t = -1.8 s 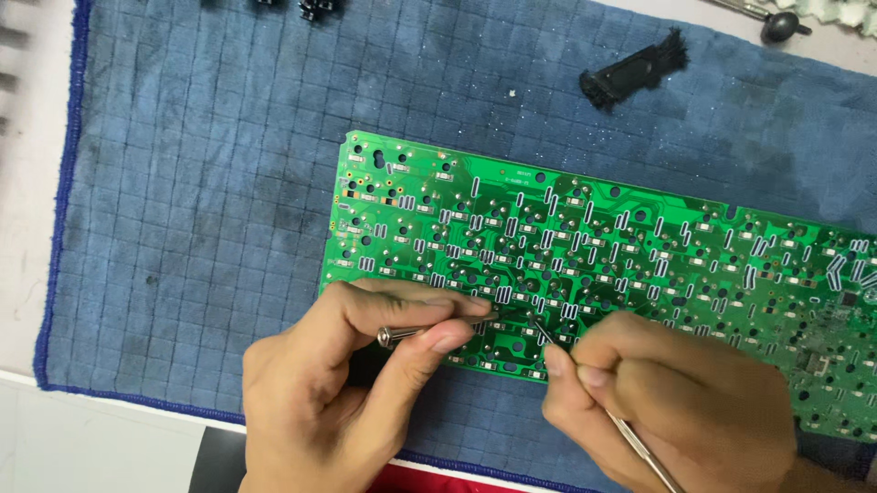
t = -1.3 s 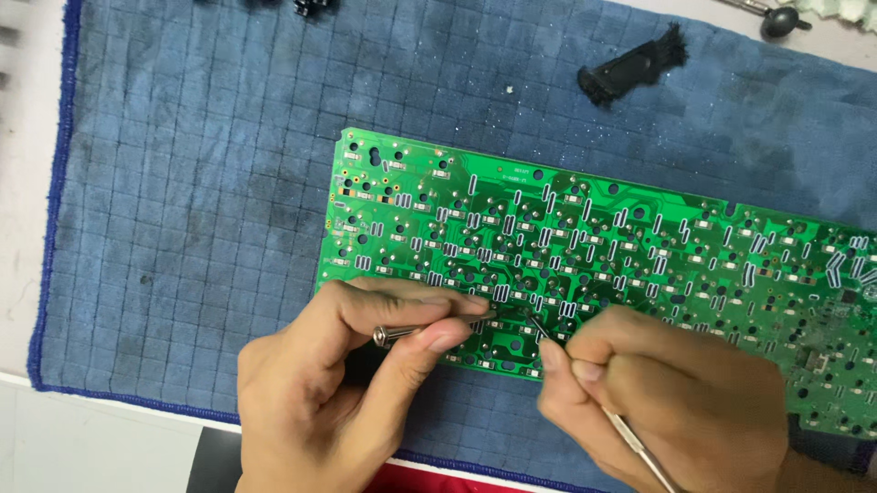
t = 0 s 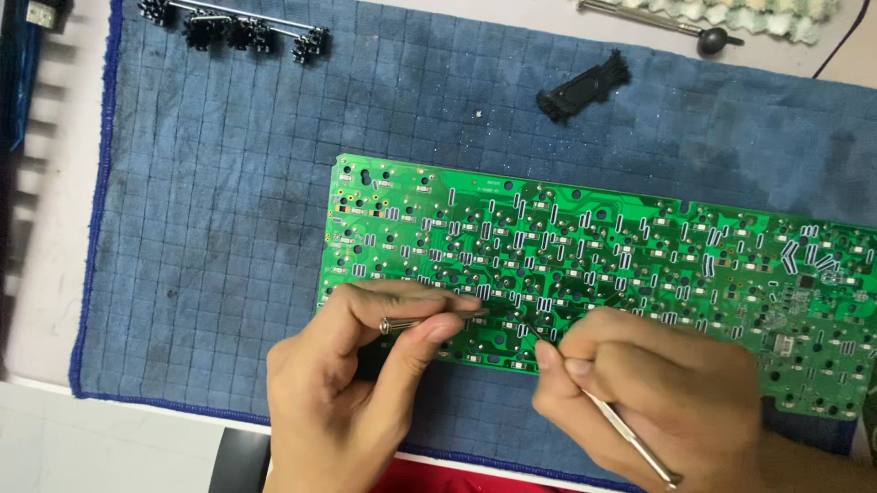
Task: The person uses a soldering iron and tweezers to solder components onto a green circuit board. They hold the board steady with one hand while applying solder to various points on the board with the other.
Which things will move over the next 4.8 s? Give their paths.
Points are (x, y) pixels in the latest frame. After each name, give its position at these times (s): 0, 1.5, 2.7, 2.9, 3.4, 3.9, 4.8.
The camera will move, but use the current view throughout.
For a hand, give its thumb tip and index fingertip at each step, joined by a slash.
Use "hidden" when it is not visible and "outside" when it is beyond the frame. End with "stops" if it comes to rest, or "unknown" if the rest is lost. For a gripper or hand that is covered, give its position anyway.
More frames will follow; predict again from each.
silver precision screwdriver: (433, 319) (442, 304) stops
silver precision screwdriver: (599, 404) (597, 408) (591, 407) (596, 408) (586, 405) (580, 397) (582, 399)
left hand: (446, 321)/(439, 316) (454, 300)/(456, 296) (450, 301)/(450, 300) (452, 301)/(449, 298) (453, 298)/(454, 302) (449, 298)/(445, 297) (454, 299)/(447, 294)
right hand: (542, 352)/(608, 385) (542, 353)/(627, 408) (538, 352)/(608, 396) (546, 355)/(606, 397) (534, 352)/(599, 400) (542, 344)/(613, 406) (548, 341)/(616, 406)

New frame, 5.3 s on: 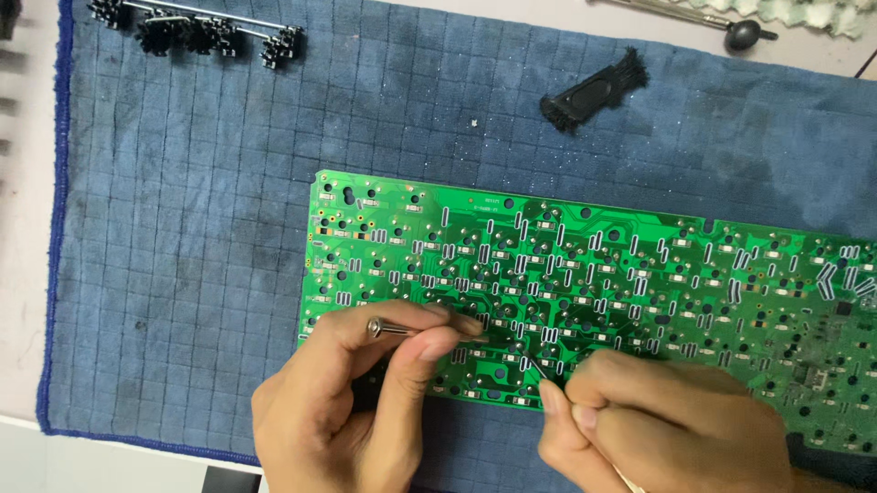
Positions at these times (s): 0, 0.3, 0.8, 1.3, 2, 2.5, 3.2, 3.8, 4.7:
silver precision screwdriver: (425, 334) (425, 337) (429, 342) (436, 413) (387, 468) (407, 464) (418, 427) (418, 418) (419, 414)
silver precision screwdriver: (593, 441) (591, 437) (699, 444) (869, 139) outside (748, 409) (774, 455) (649, 411) (640, 460)
small black brush: (593, 93) (593, 93) (593, 93) (593, 93) (554, 416) (635, 222) (650, 95) stops
left hand: (444, 333)/(438, 325) (442, 333)/(436, 326) (449, 343)/(446, 337) (443, 419)/(447, 396) (383, 474)/(393, 456) (398, 461)/(420, 454) (425, 430)/(420, 414) (432, 422)/(406, 431) (433, 420)/(416, 418)
right hand: (554, 376)/(639, 450) (549, 364)/(631, 446) (621, 380)/(617, 420) (687, 162)/(713, 160) outside (685, 294)/(689, 376) (725, 399)/(661, 373) (577, 406)/(602, 410) (563, 411)/(586, 428)

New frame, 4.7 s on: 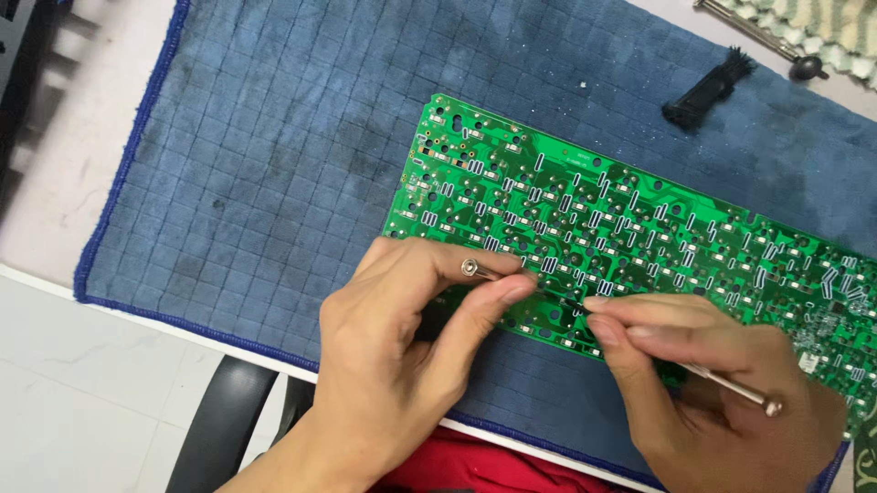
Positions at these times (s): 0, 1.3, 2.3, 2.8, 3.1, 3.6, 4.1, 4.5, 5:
green keyboard circuit board: (647, 266) (647, 266) (647, 266) (647, 266) (647, 266) (647, 266) (671, 288) (668, 281) (590, 258)
silver precision screwdriver: (508, 282) (499, 269) (494, 267) (502, 274) (515, 277) (510, 298) (470, 315) (340, 270) (261, 280)
silver precision screwdriver: (674, 356) (668, 344) (685, 342) (689, 346) (774, 335) outside outside outside outside
left hand: (519, 289)/(506, 284) (514, 278)/(508, 270) (509, 273)/(497, 265) (515, 281)/(505, 270) (525, 287)/(511, 282) (493, 287)/(485, 293) (438, 311)/(449, 292) (281, 266)/(328, 251) (188, 261)/(262, 245)
right hand: (601, 323)/(635, 325) (590, 312)/(640, 323) (609, 309)/(657, 326) (612, 312)/(662, 331) (690, 315)/(757, 332) outside outside outside outside

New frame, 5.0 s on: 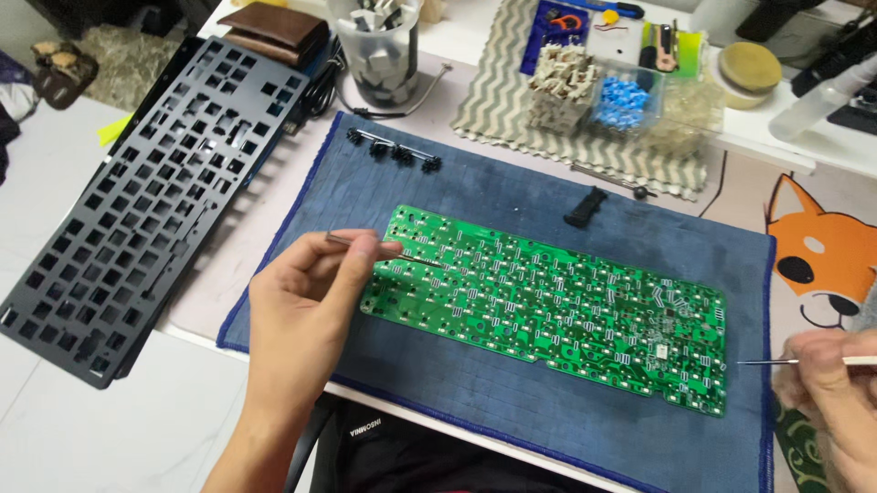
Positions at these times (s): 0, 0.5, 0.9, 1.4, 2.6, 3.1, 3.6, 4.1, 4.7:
silver precision screwdriver: (382, 252) (433, 279) (452, 261) stops
silver precision screwdriver: (826, 360) (591, 311) (557, 323) (535, 325) (538, 335) stops
left hand: (370, 240)/(381, 246) (436, 269)/(440, 272) (459, 262)/(458, 260) (459, 265)/(457, 262) (463, 259)/(460, 258) stops
right hand: (818, 344)/(829, 345) (546, 312)/(565, 310) (514, 307)/(543, 316) (502, 309)/(532, 315) (509, 327)/(529, 313) (508, 319)/(537, 322) (502, 315)/(537, 319) (501, 311)/(541, 320) (506, 315)/(547, 330)

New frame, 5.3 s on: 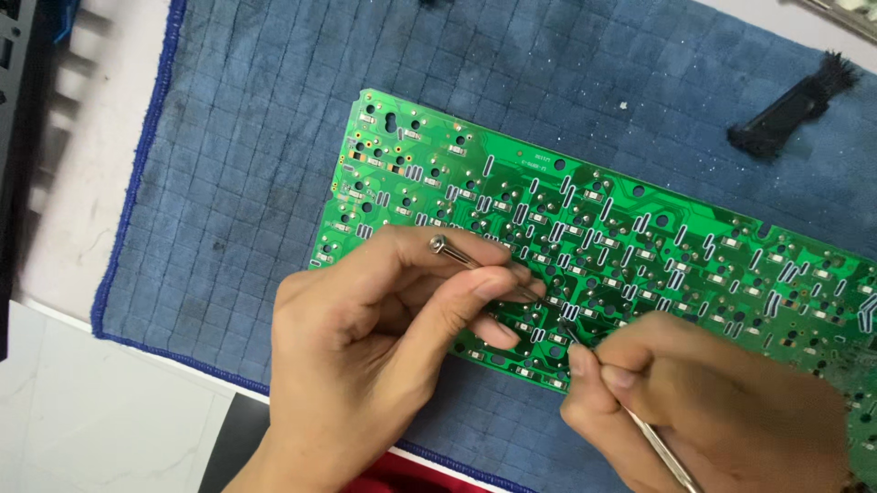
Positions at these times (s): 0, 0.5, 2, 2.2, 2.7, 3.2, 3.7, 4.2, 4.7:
left hand: (497, 278)/(493, 278) (497, 279)/(488, 281) (507, 298)/(501, 285) stops
right hand: (598, 347)/(629, 393) (579, 355)/(643, 406) (585, 353)/(655, 412) (580, 355)/(652, 412) (580, 352)/(646, 403) (584, 351)/(650, 398) (584, 355)/(666, 419) (579, 358)/(652, 409) (581, 350)/(658, 423)

